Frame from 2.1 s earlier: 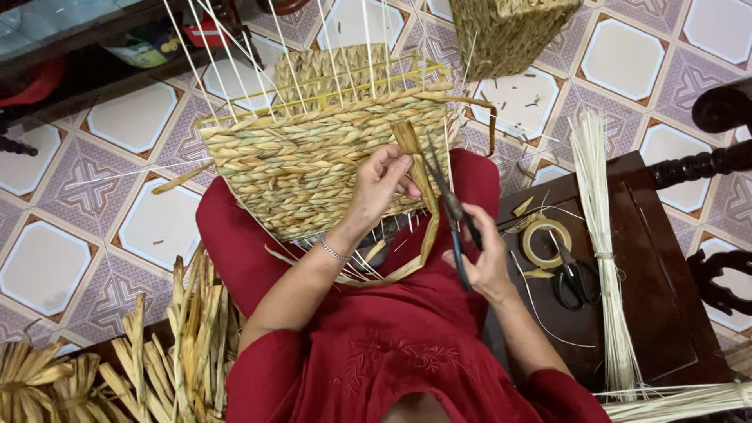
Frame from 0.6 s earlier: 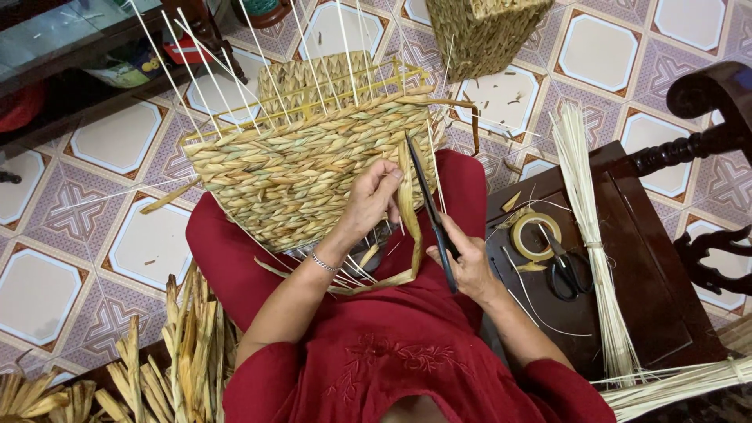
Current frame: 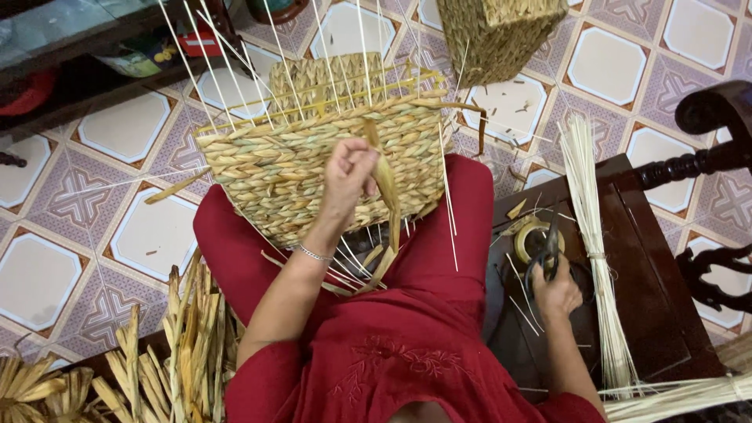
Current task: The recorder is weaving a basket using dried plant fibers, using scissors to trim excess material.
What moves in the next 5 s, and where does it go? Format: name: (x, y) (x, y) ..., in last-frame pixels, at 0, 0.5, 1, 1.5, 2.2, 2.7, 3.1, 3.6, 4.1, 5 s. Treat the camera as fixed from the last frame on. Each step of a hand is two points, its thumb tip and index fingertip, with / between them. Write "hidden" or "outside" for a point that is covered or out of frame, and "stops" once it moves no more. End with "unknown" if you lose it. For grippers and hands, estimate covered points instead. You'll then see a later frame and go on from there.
long black scissors: (551, 247) (539, 226) (540, 232) (542, 238) stops
dried plant fiber strand: (392, 223) (385, 228) (412, 204) (310, 208) (343, 231) (280, 206) (295, 221) (305, 231) (314, 235) (298, 246)
left hand: (371, 151)/(369, 147) (387, 152)/(388, 156) (413, 208)/(417, 195) (374, 197)/(373, 182) (360, 231)/(358, 222) (316, 186)/(316, 178) (337, 210)/(328, 201) (330, 214)/(328, 213) (338, 223)/(333, 192) (311, 228)/(308, 216)
right hand: (534, 264)/(560, 249) (521, 238)/(535, 222) (483, 138)/(477, 131) (442, 188)/(434, 162) (412, 176)/(409, 177) (383, 203)/(386, 200) (366, 196)/(363, 184) (369, 188)/(366, 189) (351, 193)/(346, 191) (334, 218)/(333, 217)

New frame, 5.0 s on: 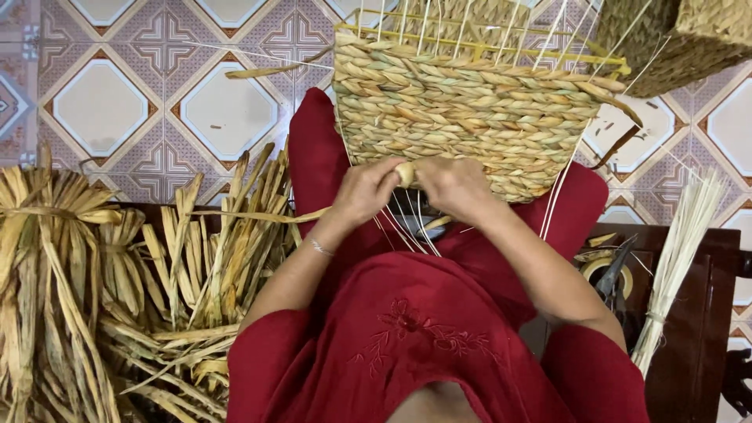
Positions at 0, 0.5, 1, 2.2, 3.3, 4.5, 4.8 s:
dried plant fiber strand: (376, 183) (366, 171) (368, 164) (382, 173) (411, 155) (413, 173) (413, 172)
left hand: (397, 171)/(399, 157) (381, 178)/(380, 156) (366, 163)/(369, 153) (399, 178)/(396, 154) (399, 162)/(403, 144) (410, 185)/(411, 161) (415, 181)/(414, 162)
right hand: (424, 170)/(423, 170) (425, 187)/(417, 156) (433, 184)/(421, 169) (440, 171)/(440, 165) (443, 169)/(442, 161) (429, 166)/(426, 162) (430, 167)/(428, 165)

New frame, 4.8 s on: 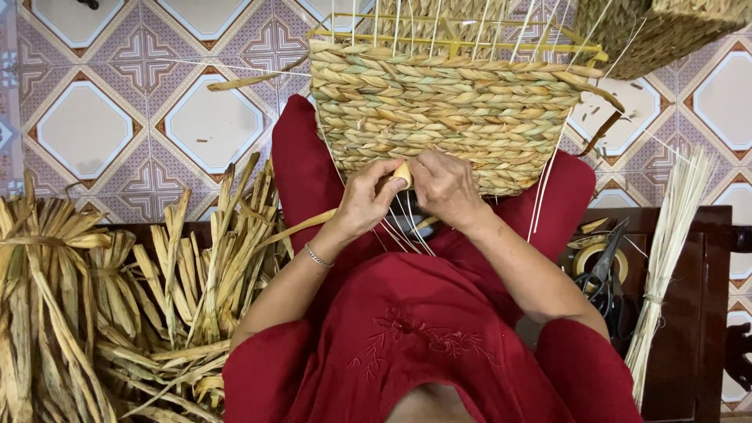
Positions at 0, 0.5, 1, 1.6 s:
dried plant fiber strand: (399, 173) (393, 169) (351, 165) (376, 173)
left hand: (403, 181)/(401, 162) (389, 163)/(389, 158) (344, 169)/(347, 159) (407, 166)/(410, 144)
right hand: (416, 167)/(414, 165) (408, 165)/(409, 167) (472, 141)/(470, 133) (470, 113)/(468, 112)

